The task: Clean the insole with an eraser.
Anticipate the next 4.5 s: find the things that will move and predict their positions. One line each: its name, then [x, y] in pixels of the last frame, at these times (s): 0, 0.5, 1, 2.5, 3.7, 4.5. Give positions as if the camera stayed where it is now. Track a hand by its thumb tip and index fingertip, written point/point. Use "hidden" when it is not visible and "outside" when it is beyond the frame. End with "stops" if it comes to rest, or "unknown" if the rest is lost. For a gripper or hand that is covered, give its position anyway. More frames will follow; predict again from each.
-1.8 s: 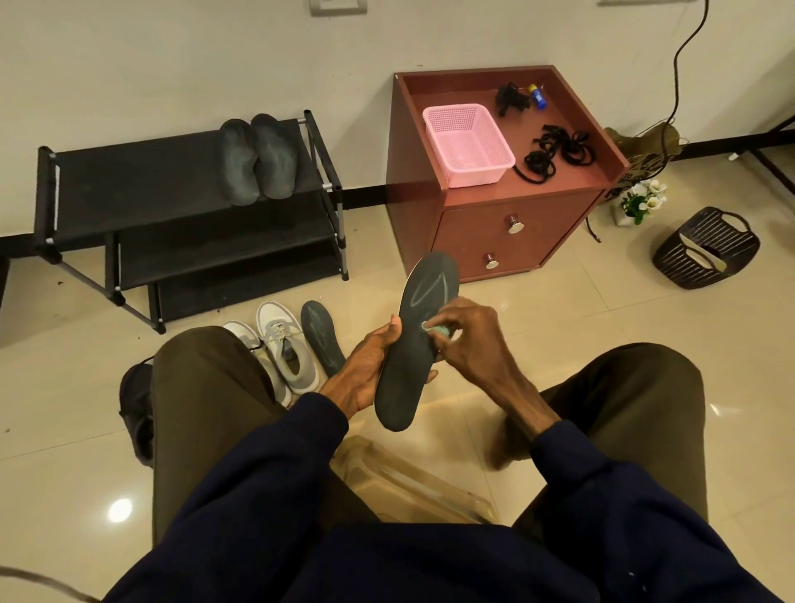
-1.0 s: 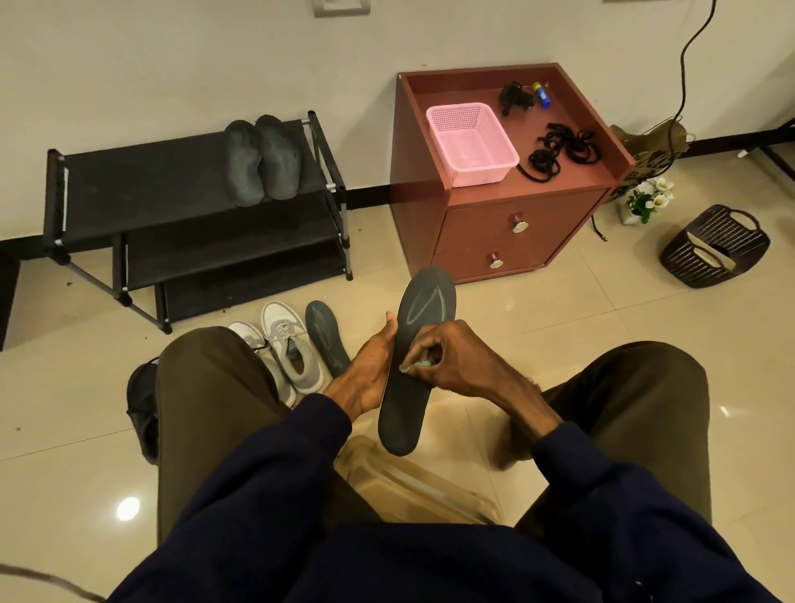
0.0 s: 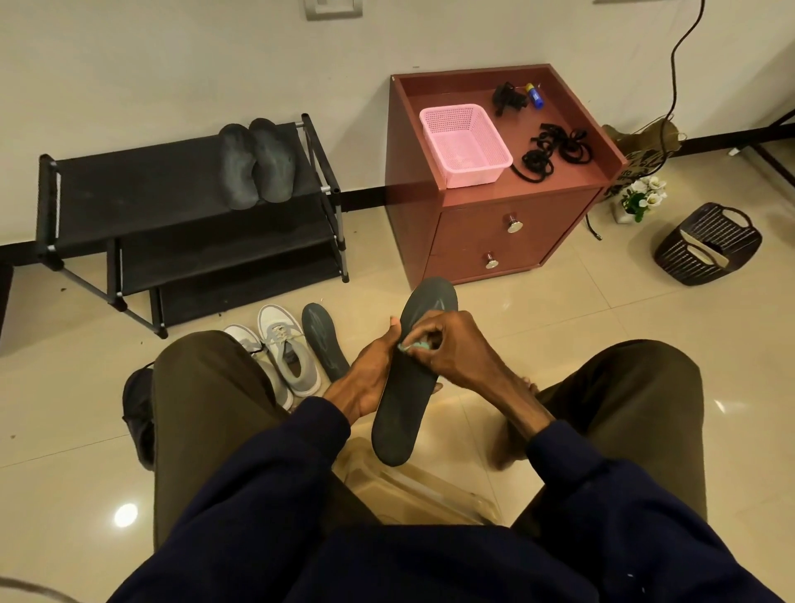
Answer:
small mint green eraser: [414, 346] [444, 308] [448, 307] [433, 340] [470, 301] [477, 292]
left hand: [398, 320]/[429, 336] [402, 324]/[434, 340] [404, 325]/[436, 342] [401, 320]/[434, 337] [409, 322]/[444, 347] [417, 328]/[448, 352]
right hand: [416, 341]/[411, 334] [442, 310]/[439, 302] [438, 311]/[441, 301] [429, 340]/[427, 334] [466, 299]/[466, 289] [471, 289]/[472, 281]

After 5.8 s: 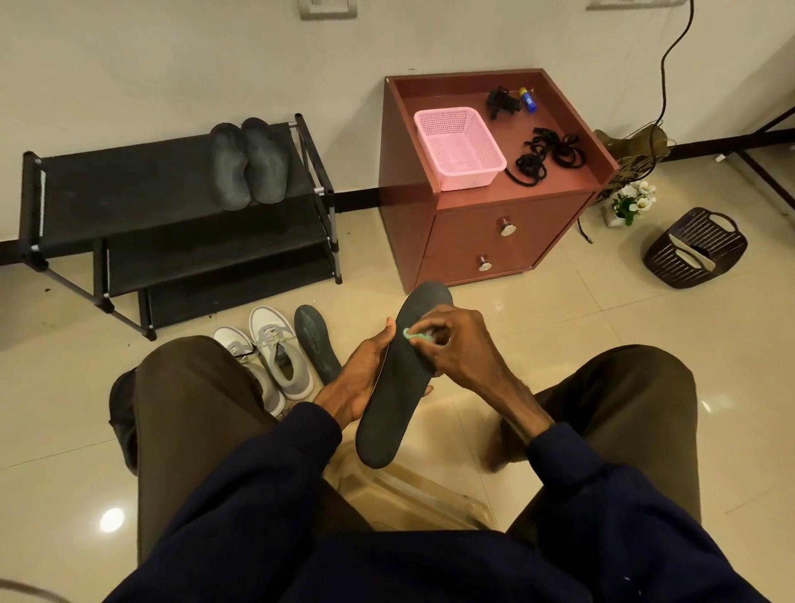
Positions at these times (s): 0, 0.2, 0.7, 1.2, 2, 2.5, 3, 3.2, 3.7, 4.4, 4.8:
dark gray insole: [401, 374] [402, 374] [402, 372] [402, 367] [415, 386] [413, 380] [405, 378] [404, 378] [405, 378] [399, 373] [410, 373]
small mint green eraser: [417, 336] [422, 336] [440, 320] [432, 332] [465, 299] [468, 300] [456, 306] [427, 322] [437, 316] [413, 341] [438, 323]
left hand: [395, 321]/[427, 341] [395, 321]/[428, 341] [392, 321]/[426, 341] [388, 317]/[421, 336] [415, 332]/[445, 360] [403, 326]/[437, 351] [397, 325]/[429, 348] [398, 323]/[429, 345] [400, 325]/[430, 347] [394, 320]/[421, 339] [405, 329]/[426, 339]
right hand: [411, 344]/[410, 336] [422, 330]/[423, 324] [434, 319]/[437, 314] [432, 328]/[432, 323] [456, 302]/[456, 294] [464, 300]/[463, 293] [450, 310]/[449, 302] [421, 332]/[418, 324] [434, 318]/[433, 307] [408, 348]/[406, 340] [430, 325]/[432, 318]

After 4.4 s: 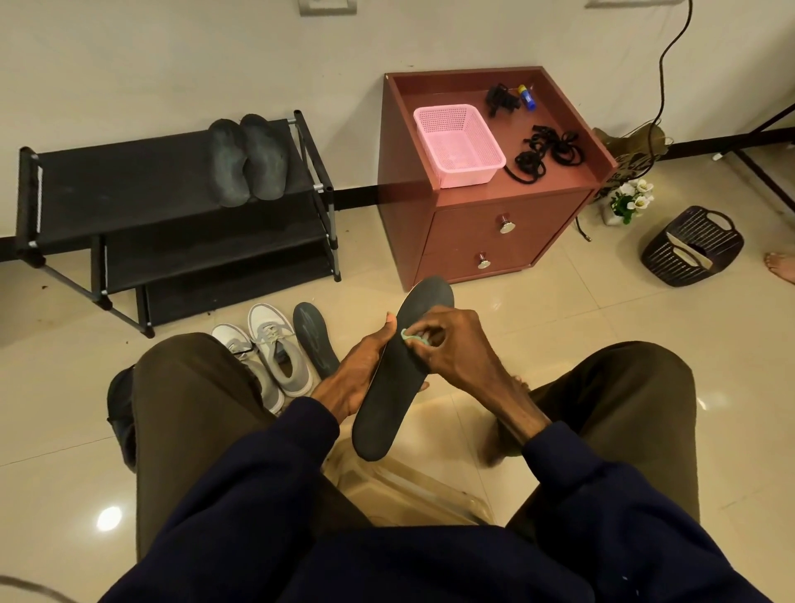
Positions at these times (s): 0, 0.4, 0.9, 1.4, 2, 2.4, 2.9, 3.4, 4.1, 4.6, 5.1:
dark gray insole: [399, 369] [410, 370] [411, 358] [407, 341] [414, 318] [415, 316] [409, 308] [413, 308] [410, 314] [414, 312] [423, 328]
small mint green eraser: [414, 337] [438, 320] [440, 314] [427, 323] [426, 331] [410, 361] [417, 352] [417, 352] [396, 385] [418, 350] [447, 327]
left hand: [395, 316]/[421, 336] [405, 326]/[426, 335] [409, 325]/[431, 336] [399, 319]/[425, 330] [396, 314]/[429, 328] [393, 314]/[421, 330] [386, 308]/[416, 320] [389, 309]/[419, 321] [385, 313]/[420, 326] [388, 312]/[415, 325] [405, 321]/[429, 333]
right hand: [409, 344]/[407, 336] [430, 321]/[432, 315] [436, 315]/[434, 308] [424, 324]/[423, 318] [422, 338]/[420, 329] [414, 359]/[407, 355] [419, 359]/[410, 354] [413, 358]/[407, 353] [396, 391]/[386, 386] [407, 357]/[406, 346] [445, 334]/[442, 324]

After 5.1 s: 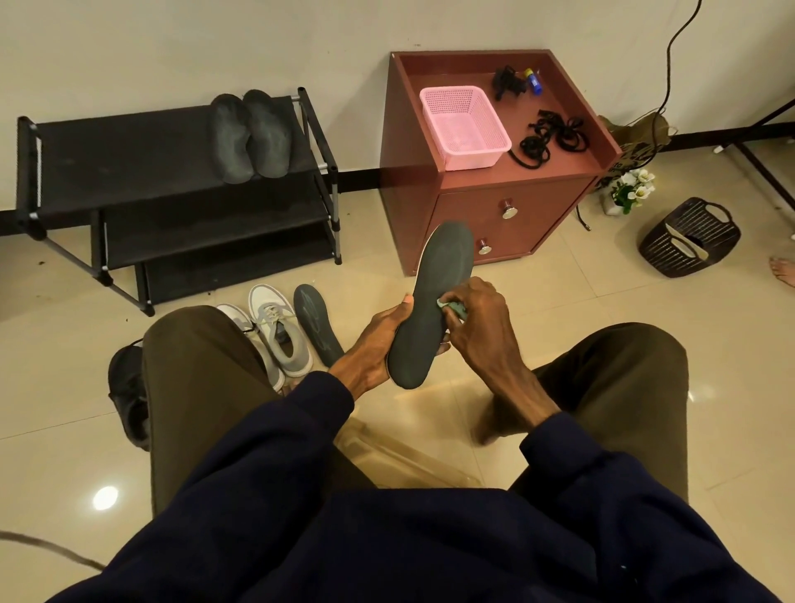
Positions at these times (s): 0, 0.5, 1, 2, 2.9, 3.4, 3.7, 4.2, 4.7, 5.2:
dark gray insole: [427, 306] [427, 296] [426, 299] [432, 308] [414, 291] [411, 289] [417, 294] [416, 304] [411, 319] [413, 327]
small mint green eraser: [451, 306] [430, 319] [402, 362] [401, 354] [425, 326] [425, 329] [415, 342] [421, 332] [422, 328] [427, 321]
left hand: [411, 299]/[434, 311] [405, 296]/[431, 309] [406, 298]/[430, 313] [408, 313]/[422, 329] [391, 295]/[418, 306] [389, 295]/[415, 304] [394, 300]/[420, 308] [397, 297]/[426, 312] stops
right hand: [449, 313]/[446, 302] [425, 321]/[424, 315] [396, 365]/[391, 361] [396, 359]/[391, 352] [413, 338]/[413, 331] [416, 333]/[415, 326] [416, 342]/[412, 335] [416, 338]/[411, 331] [424, 325]/[425, 321] [422, 324]/[424, 321]

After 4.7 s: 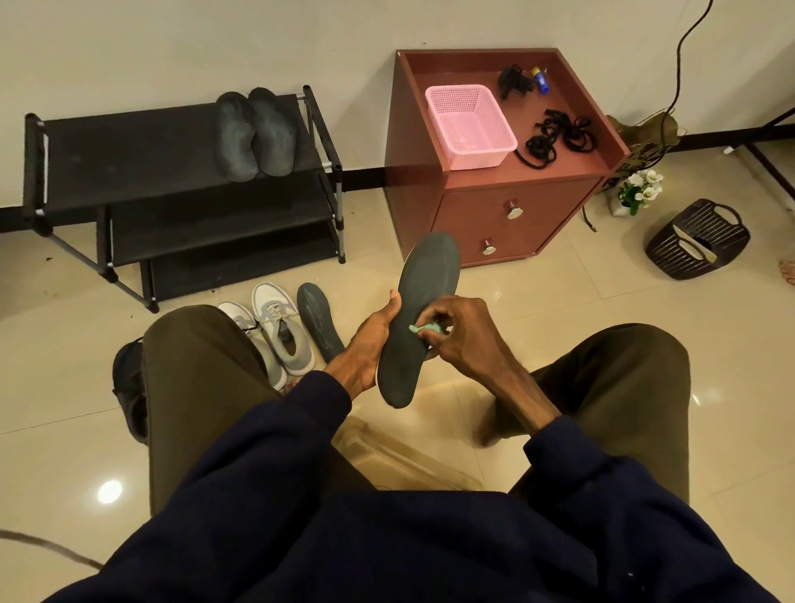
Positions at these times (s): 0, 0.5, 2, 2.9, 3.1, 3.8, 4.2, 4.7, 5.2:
dark gray insole: [414, 320] [415, 327] [410, 346] [409, 354] [417, 359] [414, 362] [418, 358] [419, 352] [416, 346]
small mint green eraser: [425, 328] [430, 321] [426, 343] [431, 302] [469, 281] [448, 289] [479, 281] [483, 278] [478, 265]
left hand: [400, 294]/[432, 311] [402, 296]/[434, 314] [400, 293]/[434, 317] [409, 301]/[447, 331] [417, 304]/[456, 337] [421, 311]/[455, 339] [421, 309]/[458, 336] [420, 301]/[459, 330] [419, 298]/[453, 328]
right hand: [427, 326]/[427, 322] [425, 325]/[426, 322] [425, 341]/[427, 338] [431, 303]/[431, 299] [461, 280]/[462, 275] [438, 292]/[438, 287] [471, 278]/[472, 273] [475, 275]/[477, 271] [473, 265]/[477, 257]

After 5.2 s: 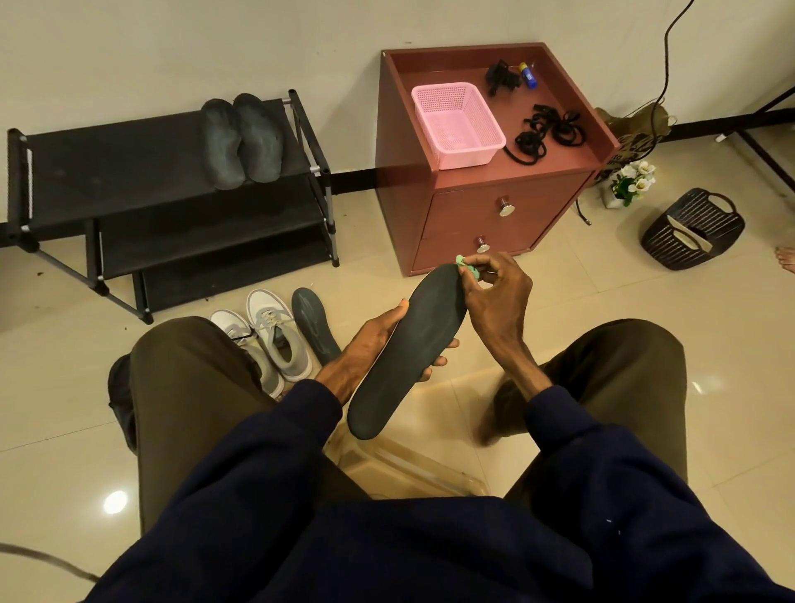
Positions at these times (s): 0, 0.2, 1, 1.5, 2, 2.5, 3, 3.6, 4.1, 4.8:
dark gray insole: [409, 351] [408, 356] [396, 334] [395, 331] [407, 341] [403, 335] [404, 341] [408, 344] [400, 343] [381, 302]
small mint green eraser: [468, 266] [448, 273] [403, 331] [396, 340] [453, 275] [448, 284] [453, 287] [453, 282] [406, 307] [364, 366]
left hand: [409, 302]/[446, 331] [409, 304]/[442, 330] [383, 293]/[417, 310] [379, 292]/[412, 308] [398, 299]/[432, 320] [385, 294]/[420, 316] [393, 296]/[429, 319] [400, 300]/[435, 323] [393, 305]/[416, 317] [361, 284]/[396, 295]
right hand: [463, 266]/[467, 258] [441, 275]/[445, 265] [402, 332]/[400, 326] [394, 342]/[392, 335] [443, 281]/[444, 272] [446, 287]/[445, 280] [454, 285]/[450, 279] [453, 281]/[451, 276] [401, 312]/[399, 307] [370, 358]/[366, 350]

